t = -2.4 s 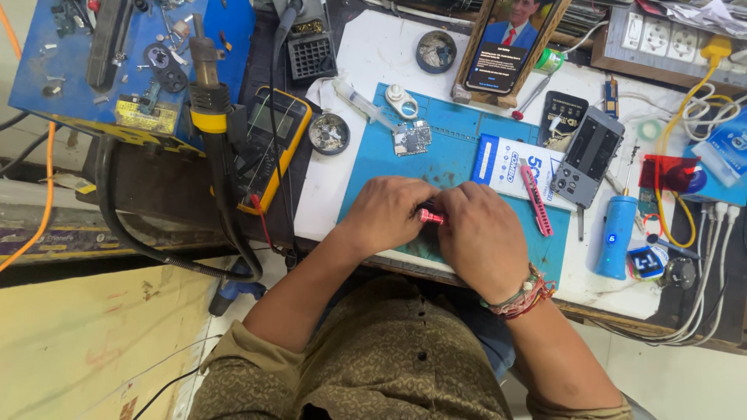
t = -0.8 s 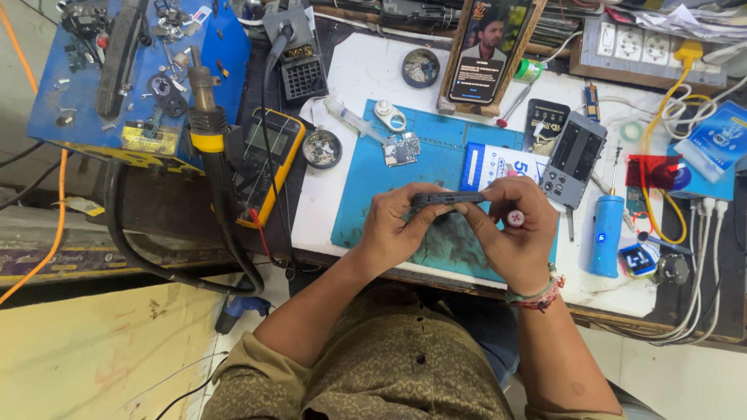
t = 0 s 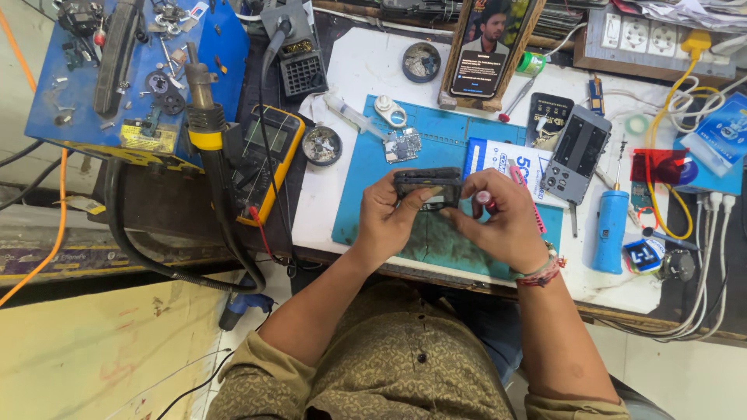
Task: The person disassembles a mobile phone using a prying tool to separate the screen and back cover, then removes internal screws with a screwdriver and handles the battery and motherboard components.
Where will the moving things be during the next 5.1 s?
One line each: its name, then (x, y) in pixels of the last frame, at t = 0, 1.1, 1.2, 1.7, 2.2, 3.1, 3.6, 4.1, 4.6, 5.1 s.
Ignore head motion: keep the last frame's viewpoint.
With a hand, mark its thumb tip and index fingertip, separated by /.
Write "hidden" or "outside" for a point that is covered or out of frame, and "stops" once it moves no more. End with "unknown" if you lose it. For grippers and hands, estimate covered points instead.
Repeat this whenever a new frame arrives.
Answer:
opened smartphone body: (427, 189) (419, 185) (419, 185) (412, 182) (412, 184) (440, 201) (388, 217) (381, 226) (382, 226) (402, 218)
black phone rim frame: (427, 184) (419, 182) (419, 182) (412, 180) (412, 181) (463, 195) (388, 218) (381, 226) (382, 224) (402, 218)
red precision screwdriver: (486, 202) (480, 201) (480, 201) (477, 205) (473, 210) (516, 233) (468, 250) (426, 256) (428, 247) (444, 261)
left hand: (428, 191)/(430, 180) (424, 186)/(423, 176) (422, 187)/(424, 176) (410, 180)/(411, 167) (417, 187)/(405, 166) (460, 235)/(446, 158) (415, 241)/(366, 197) (410, 248)/(357, 217) (408, 247)/(359, 214) (401, 253)/(359, 187)
right hand: (447, 215)/(467, 199) (444, 212)/(462, 203) (444, 211)/(463, 205) (443, 216)/(465, 206) (435, 223)/(459, 193) (491, 219)/(482, 215) (445, 236)/(447, 211) (429, 238)/(419, 209) (427, 240)/(423, 203) (443, 256)/(435, 223)

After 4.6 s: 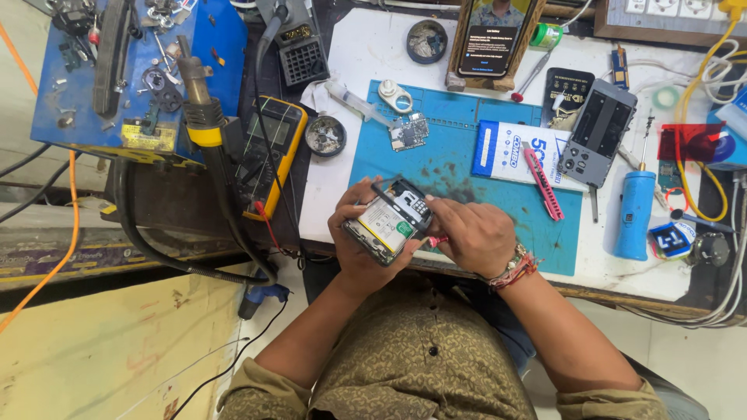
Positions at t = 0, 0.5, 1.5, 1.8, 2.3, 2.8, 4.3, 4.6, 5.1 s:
opened smartphone body: (389, 220) (409, 211) (419, 206) (423, 206) (422, 204) (419, 205) (429, 220) stops
black phone rim frame: (389, 218) (404, 211) (416, 206) (421, 205) (418, 204) (415, 206) (431, 187) (426, 169) (426, 169)
red precision screwdriver: (437, 240) (454, 254) (518, 217) (434, 261) (426, 254) (485, 211) (526, 234) (532, 223) (523, 202)
left hand: (416, 241)/(364, 210) (410, 247)/(363, 181) (406, 242)/(389, 172) (409, 241)/(391, 171) (411, 242)/(391, 173) (407, 243)/(387, 176) (418, 194)/(401, 160) (414, 189)/(387, 150) (434, 250)/(414, 207)
right hand: (436, 233)/(431, 195) (453, 248)/(444, 215) (496, 222)/(493, 190) (428, 262)/(428, 215) (417, 262)/(421, 206) (473, 220)/(476, 190) (516, 228)/(518, 215) (524, 224)/(522, 214) (520, 203)/(556, 174)

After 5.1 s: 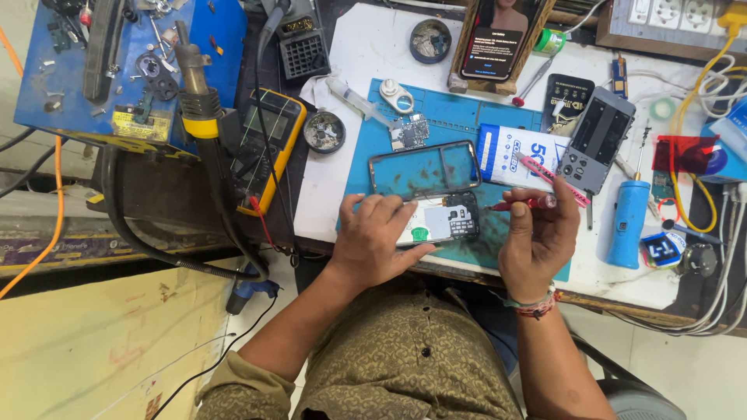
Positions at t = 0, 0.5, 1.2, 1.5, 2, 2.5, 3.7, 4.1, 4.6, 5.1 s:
red precision screwdriver: (521, 204) (515, 206) (487, 203) (487, 205) (481, 206) (465, 201) (473, 186) (475, 185) (517, 158) (486, 103)
left hand: (430, 249)/(411, 204) (431, 256)/(417, 198) (434, 263)/(418, 205) (433, 261)/(417, 206) (433, 261)/(416, 206) (433, 252)/(415, 203) (443, 226)/(433, 224) (444, 225)/(434, 226) (445, 222)/(435, 216) (447, 229)/(429, 233)
right hand: (518, 205)/(556, 178) (515, 210)/(547, 188) (491, 206)/(519, 184) (486, 206)/(511, 190) (480, 208)/(501, 191) (461, 202)/(467, 189) (485, 189)/(480, 171) (492, 187)/(495, 162) (512, 166)/(526, 138) (492, 114)/(493, 100)

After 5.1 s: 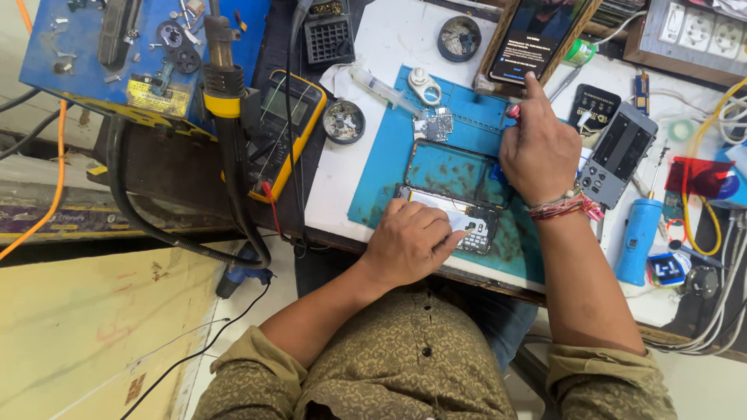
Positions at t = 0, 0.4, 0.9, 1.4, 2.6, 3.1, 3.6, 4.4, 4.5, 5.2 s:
red precision screwdriver: (514, 112) (553, 161) (530, 212) (532, 215) (514, 207) (518, 209) (524, 204) (528, 222) (534, 225) (513, 242)
left hand: (462, 236)/(443, 237) (455, 201)/(439, 199) (450, 193)/(453, 177) (461, 250)/(451, 239) (465, 263)/(451, 256) (467, 246)/(452, 240) (467, 243)/(454, 238) (466, 241)/(463, 229) (465, 239)/(459, 233) (465, 234)/(457, 229)
right hand: (518, 125)/(521, 110) (535, 156)/(535, 151) (538, 218)/(574, 205) (541, 221)/(577, 208) (521, 207)/(531, 190) (531, 209)/(538, 189) (529, 210)/(539, 188) (540, 229)/(569, 214) (553, 231)/(582, 219) (504, 237)/(518, 234)

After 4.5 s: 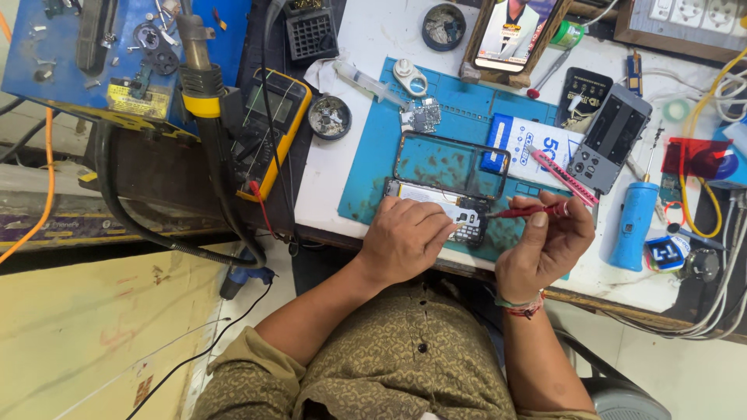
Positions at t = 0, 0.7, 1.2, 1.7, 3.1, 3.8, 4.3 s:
red precision screwdriver: (523, 211) (502, 230) (500, 224) (502, 217) (527, 212) (497, 217) (484, 217)
left hand: (454, 229)/(448, 224) (454, 224)/(446, 220) (430, 163)/(427, 152) (458, 246)/(449, 216) (454, 235)/(449, 229) (455, 241)/(444, 232) (455, 242)/(443, 232)
right hand: (542, 216)/(570, 202) (493, 226)/(506, 222) (499, 223)/(511, 218) (515, 221)/(519, 206) (544, 216)/(575, 201) (508, 225)/(529, 210) (491, 224)/(510, 209)

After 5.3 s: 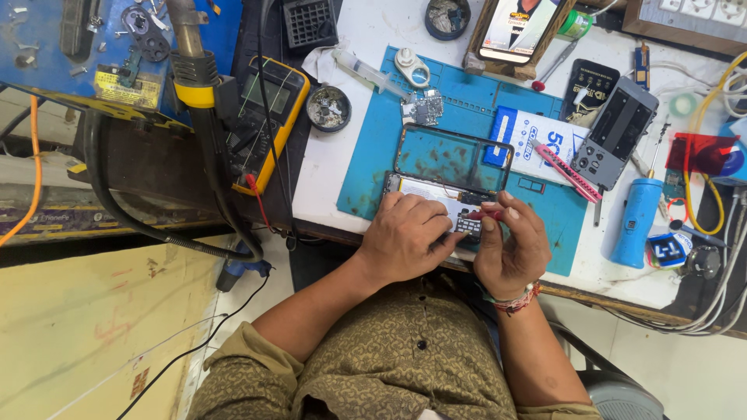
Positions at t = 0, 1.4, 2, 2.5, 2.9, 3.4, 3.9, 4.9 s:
red precision screwdriver: (488, 215) (479, 210) (484, 208) (478, 214) (475, 208) (470, 204) (472, 209) (522, 219)
right hand: (489, 218)/(507, 207) (486, 214)/(493, 202) (501, 212)/(509, 196) (479, 214)/(489, 207) (469, 215)/(474, 204) (474, 212)/(473, 201) (485, 210)/(482, 198) (535, 225)/(567, 210)

